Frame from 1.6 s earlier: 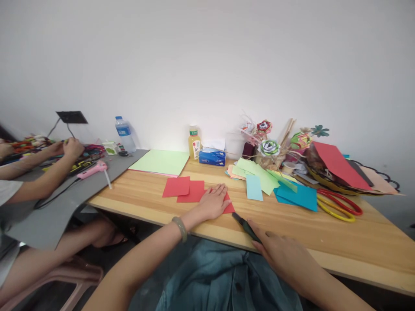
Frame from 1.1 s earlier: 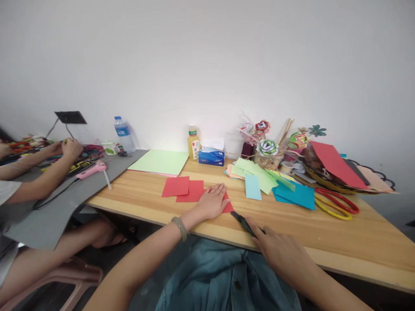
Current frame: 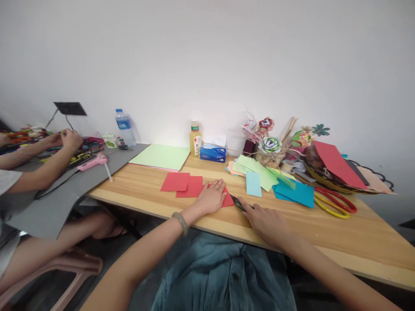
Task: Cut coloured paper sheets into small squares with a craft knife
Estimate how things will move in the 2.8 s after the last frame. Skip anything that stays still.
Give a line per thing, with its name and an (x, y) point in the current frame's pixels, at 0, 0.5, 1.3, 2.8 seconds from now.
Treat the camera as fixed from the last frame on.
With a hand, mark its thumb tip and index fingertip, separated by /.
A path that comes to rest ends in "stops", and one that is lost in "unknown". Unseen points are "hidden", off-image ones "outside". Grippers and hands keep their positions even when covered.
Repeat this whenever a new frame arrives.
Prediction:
dark green craft knife: (243, 207) (237, 197) hidden (310, 219)
red paper piece: (225, 197) (224, 196) (219, 200) (255, 224)
left hand: (226, 192)/(225, 182) (225, 192)/(220, 181) (224, 183)/(221, 180) (240, 242)/(243, 208)
right hand: (245, 213)/(239, 198) (240, 201)/(235, 188) unknown

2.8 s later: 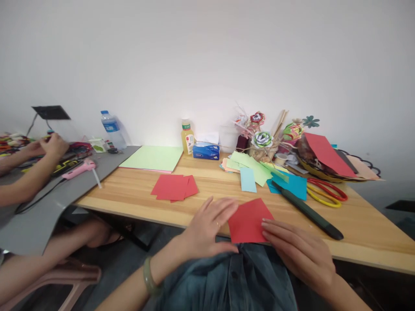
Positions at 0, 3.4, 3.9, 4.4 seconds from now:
red paper piece: (250, 221) hidden hidden (232, 198)

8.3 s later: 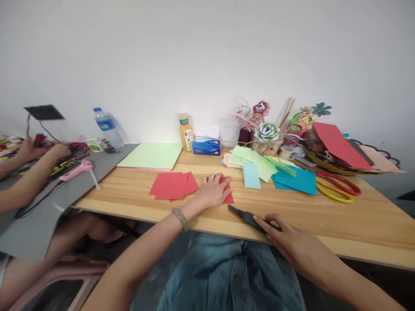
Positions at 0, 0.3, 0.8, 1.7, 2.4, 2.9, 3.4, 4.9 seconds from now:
dark green craft knife: (257, 223) (257, 221) (259, 222) (257, 216) (250, 203) (241, 190) (260, 185) (313, 209)
red paper piece: (226, 192) (227, 192) (227, 192) (226, 192) (227, 191) (227, 191) (229, 187) (227, 178)
red paper piece: (171, 186) (171, 186) (171, 186) (171, 186) (171, 186) (171, 186) (171, 186) (236, 218)
left hand: (231, 189)/(230, 178) (229, 186)/(229, 177) (226, 188)/(228, 179) (229, 192)/(231, 181) (228, 192)/(226, 177) (228, 192)/(226, 176) (231, 186)/(226, 174) (234, 240)/(234, 230)
right hand: (274, 236)/(253, 218) (275, 235)/(254, 216) (268, 233)/(254, 215) (265, 227)/(252, 208) (255, 212)/(246, 197) (245, 194)/(239, 183) (263, 194)/(259, 179) (259, 227)/(246, 216)

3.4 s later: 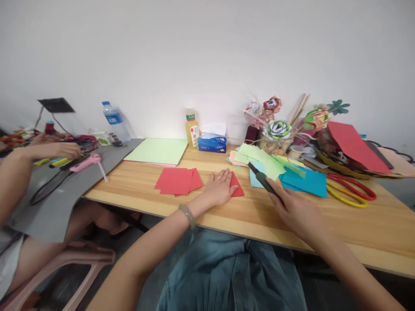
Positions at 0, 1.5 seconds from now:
dark green craft knife: (267, 185) (324, 213)
red paper piece: (235, 186) (234, 176)
red paper piece: (176, 181) (241, 216)
left hand: (237, 185)/(232, 172) (238, 238)/(239, 228)
right hand: (270, 194)/(267, 179) (264, 227)/(252, 216)

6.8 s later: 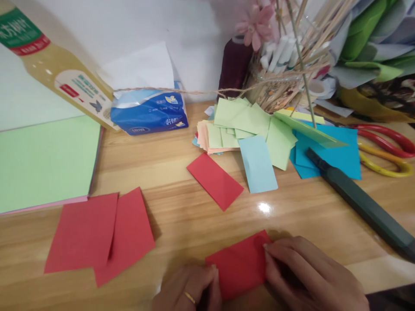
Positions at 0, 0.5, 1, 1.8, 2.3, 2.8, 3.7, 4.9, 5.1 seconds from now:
dark green craft knife: (366, 207) (366, 207) (366, 207) (366, 207) (366, 207) (366, 207) (368, 295) outside outside
red paper piece: (239, 264) (240, 265) (241, 266) (256, 277) (252, 291) (260, 302) (200, 272) (202, 265) (203, 264)
right hand: (271, 253)/(264, 253) (274, 255)/(267, 257) (273, 305)/(255, 265) outside/(279, 292) outside/(280, 296) (375, 291)/(375, 245) outside/(385, 285) outside outside

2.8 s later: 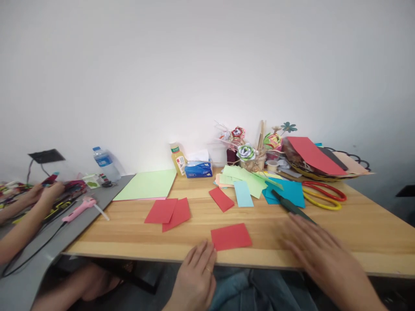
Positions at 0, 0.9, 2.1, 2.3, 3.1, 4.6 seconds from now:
dark green craft knife: (298, 213) (273, 233) (246, 261) (248, 259) (247, 262) (239, 246)
red paper piece: (231, 237) (208, 228) (209, 231) stops
left hand: (211, 269)/(219, 252) (218, 254)/(212, 227) unknown
right hand: (289, 247)/(285, 222) (291, 251)/(276, 226) (267, 274)/(243, 254) (268, 273)/(244, 254) (262, 275)/(244, 252) (249, 257)/(237, 238)

